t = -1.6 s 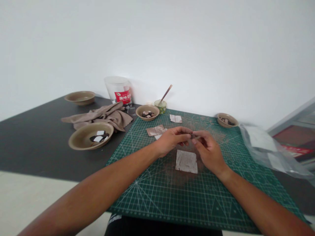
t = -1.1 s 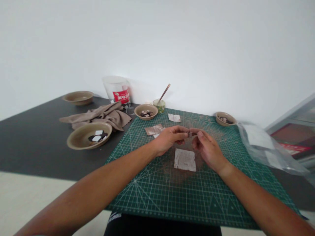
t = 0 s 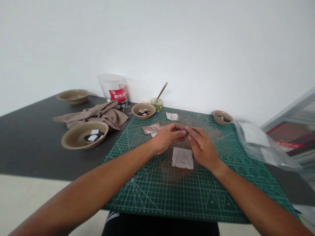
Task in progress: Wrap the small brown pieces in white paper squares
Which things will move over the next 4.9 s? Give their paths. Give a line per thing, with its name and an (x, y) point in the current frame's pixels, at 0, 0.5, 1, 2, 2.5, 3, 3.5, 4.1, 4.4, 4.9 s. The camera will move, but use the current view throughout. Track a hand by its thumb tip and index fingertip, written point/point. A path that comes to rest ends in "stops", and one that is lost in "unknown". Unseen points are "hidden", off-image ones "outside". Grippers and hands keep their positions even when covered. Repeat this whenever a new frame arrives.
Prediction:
left hand: (187, 133)/(185, 131) (188, 136)/(186, 133) (188, 137)/(183, 134) (188, 137)/(188, 131) (190, 138)/(191, 134) (187, 134)/(188, 130) (186, 133)/(187, 129) (186, 132)/(188, 128) (188, 134)/(189, 129) (191, 136)/(188, 132)
right hand: (191, 138)/(185, 128) (189, 139)/(182, 128) (190, 139)/(185, 136) (190, 138)/(191, 131) (192, 136)/(192, 138) (200, 129)/(189, 132) (207, 127)/(190, 130) (190, 137)/(188, 127) stops

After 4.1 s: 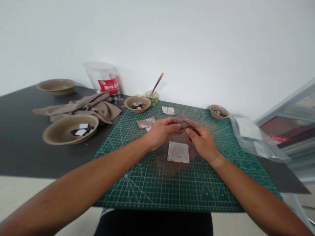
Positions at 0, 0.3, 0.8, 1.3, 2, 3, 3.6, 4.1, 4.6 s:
small brown piece: (184, 125) (185, 126) (188, 129) (187, 128) (182, 128) (186, 128) (186, 129) (185, 143) (162, 182)
left hand: (182, 126)/(184, 122) (184, 129)/(185, 123) (187, 131)/(184, 126) (186, 127)/(186, 130) (183, 122)/(183, 132) (185, 126)/(184, 131) (186, 127)/(185, 133) (179, 119)/(182, 129) (178, 120)/(181, 128)
right hand: (186, 131)/(184, 121) (187, 130)/(185, 122) (186, 132)/(183, 123) (185, 133)/(183, 125) (184, 132)/(181, 125) (187, 132)/(184, 124) (186, 134)/(183, 126) (187, 150)/(184, 141) (168, 189)/(159, 183)

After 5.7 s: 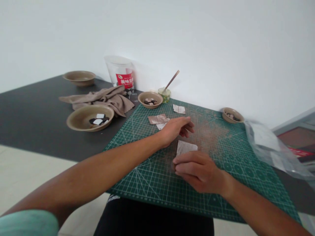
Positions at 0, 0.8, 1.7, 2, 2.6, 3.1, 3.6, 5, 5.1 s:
small brown piece: (174, 167) (201, 127) (199, 130) (197, 131) (186, 146) (188, 143) (188, 146) (190, 143) (191, 150)
left hand: (192, 118)/(193, 127) (199, 133)/(200, 125) (198, 136)/(205, 128) (197, 135)/(204, 129) (179, 158)/(186, 145) (182, 151)/(186, 140) stops
right hand: (177, 177)/(173, 176) (206, 127)/(206, 129) (204, 129)/(202, 130) (199, 133)/(200, 133) (188, 154)/(184, 150) (189, 148)/(186, 145) (189, 148)/(186, 148) (190, 147)/(189, 149) (190, 151)/(189, 152)

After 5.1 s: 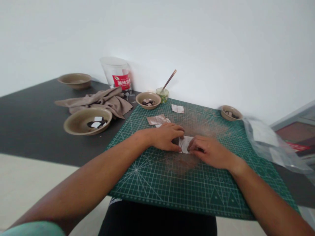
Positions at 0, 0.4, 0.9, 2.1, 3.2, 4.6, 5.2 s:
small brown piece: (190, 149) (189, 151) (186, 150) (185, 148) (186, 149) (192, 145) (184, 145)

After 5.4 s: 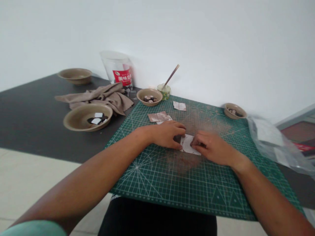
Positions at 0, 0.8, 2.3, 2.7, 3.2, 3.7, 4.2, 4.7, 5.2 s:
small brown piece: (193, 145) (187, 150) (189, 151) (188, 145) (194, 137) (193, 148) (188, 144) (191, 137) (190, 149)

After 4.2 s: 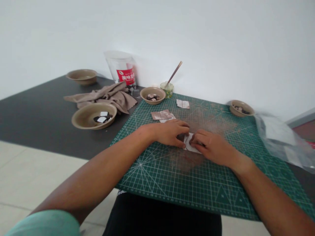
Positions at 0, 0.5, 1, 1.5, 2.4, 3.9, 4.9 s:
small brown piece: (192, 143) (196, 136) (194, 148) (191, 140) (201, 142) (199, 136) (191, 142)

